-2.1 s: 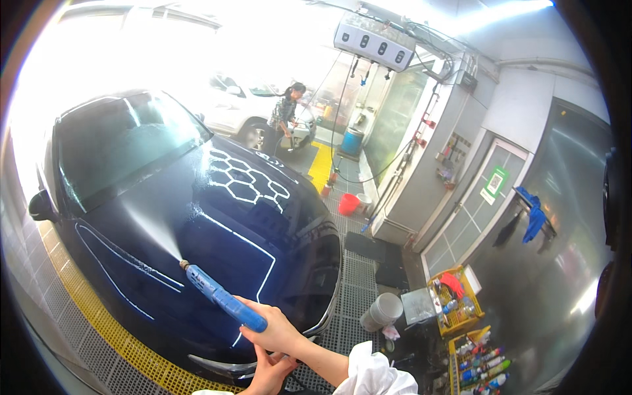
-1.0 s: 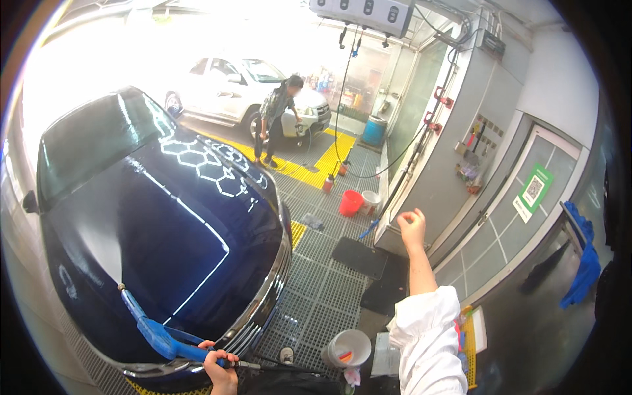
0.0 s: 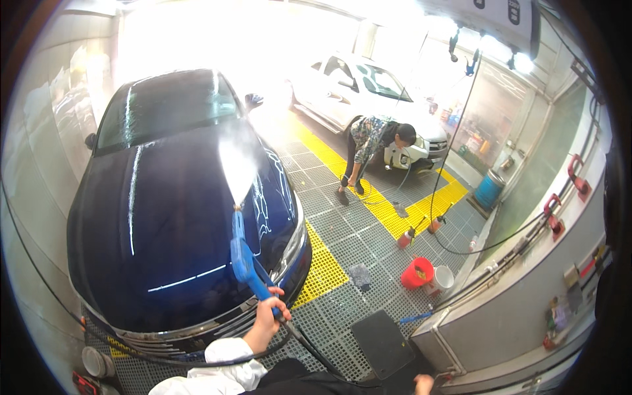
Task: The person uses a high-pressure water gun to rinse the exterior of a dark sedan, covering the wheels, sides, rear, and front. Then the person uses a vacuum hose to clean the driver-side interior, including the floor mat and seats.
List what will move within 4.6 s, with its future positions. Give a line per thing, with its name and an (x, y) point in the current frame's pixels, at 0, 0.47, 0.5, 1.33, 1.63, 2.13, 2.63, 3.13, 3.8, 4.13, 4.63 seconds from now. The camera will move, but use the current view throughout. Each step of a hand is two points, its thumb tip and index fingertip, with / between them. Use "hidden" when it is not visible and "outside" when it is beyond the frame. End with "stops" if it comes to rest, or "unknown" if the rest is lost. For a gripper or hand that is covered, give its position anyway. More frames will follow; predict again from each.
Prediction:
blue high-pressure water gun: (243, 261) (242, 262) (243, 265) hidden hidden hidden (326, 284) (344, 281) (370, 240) (366, 245) (352, 252)
black water gun hose: (212, 363) (275, 347) (279, 347) hidden hidden hidden (377, 311) (376, 337) (360, 321) (355, 324) (348, 325)
second black pressure hose: (489, 247) (489, 247) (489, 247) (489, 247) (521, 252) (544, 237) (468, 264) (441, 249) hidden hidden hidden
left hand: (280, 304)/(280, 292) (286, 287)/(278, 276) (286, 288)/(278, 278) (307, 311)/(309, 311) (303, 290)/(307, 297) (330, 276)/(334, 277) (358, 287)/(349, 284) (379, 287)/(370, 284) (392, 260)/(387, 258) (390, 261)/(387, 259) (375, 267)/(373, 266)
right hand: (419, 376)/(417, 377) (403, 336)/(405, 337) (405, 336)/(407, 337) (529, 240)/(539, 238) (535, 246)/(531, 249) (561, 192)/(558, 192) (502, 197)/(501, 200) (469, 212)/(466, 214) (384, 254)/(379, 240) (377, 256)/(374, 244) (363, 260)/(360, 249)

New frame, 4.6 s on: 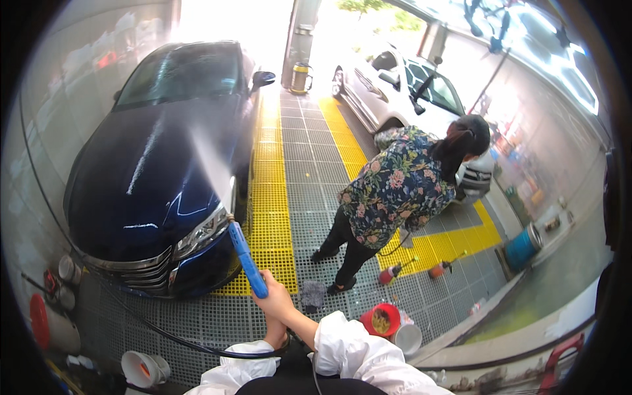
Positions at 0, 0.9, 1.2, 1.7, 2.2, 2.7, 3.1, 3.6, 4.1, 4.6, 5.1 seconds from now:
blue high-pressure water gun: (252, 272) (247, 249) (231, 279) (244, 260) (196, 284) (184, 275) (156, 285) (97, 279) (92, 279) (113, 286) (153, 294)
black water gun hose: (202, 349) (175, 303) (176, 342) (186, 333) (176, 336) (152, 352) (108, 371) (84, 377) (80, 378) (80, 375) (74, 361)
left hand: (283, 302)/(284, 300) (270, 276)/(272, 280) (267, 303)/(269, 306) (275, 290)/(277, 291) (236, 296)/(237, 296) (170, 330)/(182, 325) (105, 372)/(125, 378) (87, 382)/(102, 389) (82, 382)/(96, 390) (82, 380)/(96, 389) (75, 365)/(89, 378)
right hand: (253, 289)/(258, 273) (245, 262)/(249, 258) (238, 292)/(239, 285) (240, 274)/(248, 266) (200, 296)/(204, 287) (185, 294)/(188, 288) (161, 301)/(165, 299) (101, 292)/(105, 295) (97, 289)/(101, 293) (116, 298)/(120, 301) (154, 306)/(158, 306)

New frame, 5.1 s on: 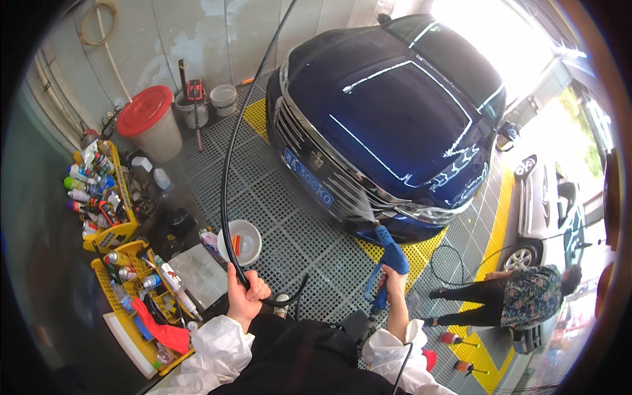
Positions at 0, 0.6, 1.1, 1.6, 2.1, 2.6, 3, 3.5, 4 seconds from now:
blue high-pressure water gun: (393, 257) (408, 279) (420, 335) (474, 380) (428, 390) (434, 339) (441, 384) outside hidden
black water gun hose: (232, 257) (258, 249) (320, 247) (385, 291) (427, 296) (457, 297) (452, 356) hidden hidden
left hand: (227, 262)/(248, 291) (251, 251)/(270, 285) (315, 223)/(316, 220) (384, 357)/(379, 358) (406, 335)/(391, 336) (444, 369)/(434, 365) (437, 335)/(435, 330) unknown
right hand: (385, 266)/(386, 267) (395, 289)/(398, 288) (410, 337)/(408, 339) (459, 375)/(460, 375) (431, 384)/(429, 383) (427, 368)/(436, 362) (453, 394)/(448, 394) unknown

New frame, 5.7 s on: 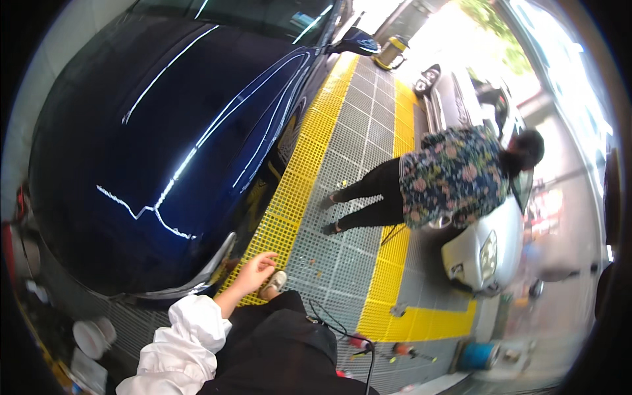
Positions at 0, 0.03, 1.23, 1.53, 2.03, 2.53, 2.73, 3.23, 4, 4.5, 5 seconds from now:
black vacuum hose with nozzle: hidden hidden (411, 58) (411, 58) (411, 58) (411, 58) (411, 58) (411, 58) (413, 66) (439, 28) outside
left hand: (273, 268)/(276, 254) (276, 264)/(278, 250) (401, 112)/(397, 106) (367, 105)/(361, 102) (361, 77)/(358, 76) (329, 61)/(325, 58) (332, 65)/(329, 64) (367, 23)/(365, 22) (371, 38)/(366, 38) (394, 19)/(391, 15) (398, 5)/(396, 3)
right hand: (332, 360)/(333, 361) (338, 355)/(339, 356) (394, 187)/(393, 190) (401, 154)/(400, 157) (416, 115)/(414, 118) (419, 93)/(418, 95) (422, 69)/(421, 71) (413, 49)/(416, 53) (421, 65)/(423, 66) (434, 21)/(436, 20) (411, 16)/(411, 14)

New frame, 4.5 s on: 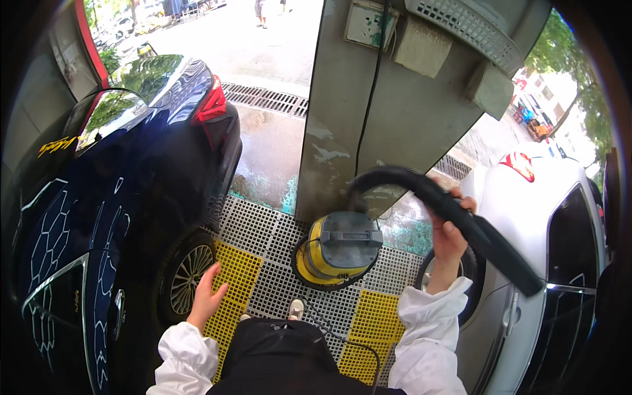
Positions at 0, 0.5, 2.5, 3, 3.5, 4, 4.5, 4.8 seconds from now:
yellow canister vacuum cleaner: (338, 249) (338, 249) (245, 309) (246, 310) (240, 317) (229, 342) hidden hidden
black vacuum hose with nozzle: (474, 229) (160, 216) hidden hidden hidden hidden hidden outside
left hand: (227, 290)/(218, 269) (175, 266)/(167, 256) unknown
right hand: (449, 229)/(464, 205) (306, 227)/(316, 199) (238, 292)/(231, 283) (238, 306)/(220, 299) (222, 331)/(208, 319) (220, 357)/(213, 345) outside unknown

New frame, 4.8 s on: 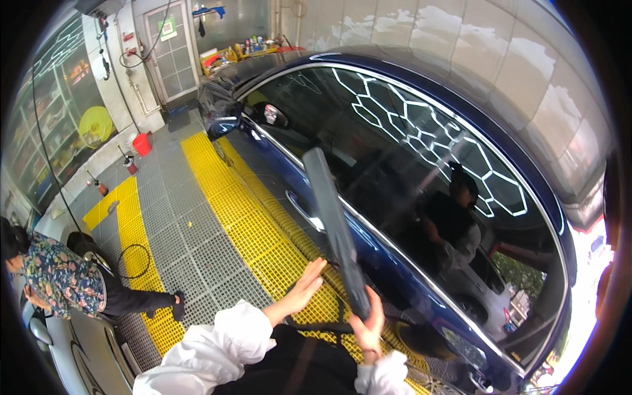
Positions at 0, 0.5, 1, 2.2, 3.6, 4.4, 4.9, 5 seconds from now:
black vacuum hose with nozzle: (351, 272) (498, 321) (485, 320) (284, 215) (289, 201) (289, 165) (297, 171) (296, 171)
dark blue sedan driver's door: (296, 183) (310, 186) (273, 211) (254, 165) stops
left hand: (326, 283)/(326, 262) (325, 239)/(323, 237) (264, 259)/(264, 254) (163, 317)/(166, 311) (293, 204)/(286, 199) (292, 167)/(287, 164) (298, 169)/(292, 165) (299, 174)/(294, 170)
right hand: (352, 317)/(369, 288) (414, 393)/(437, 385) (438, 355)/(459, 344) (281, 215)/(286, 208) (314, 169)/(315, 164) (311, 174)/(311, 172) stops

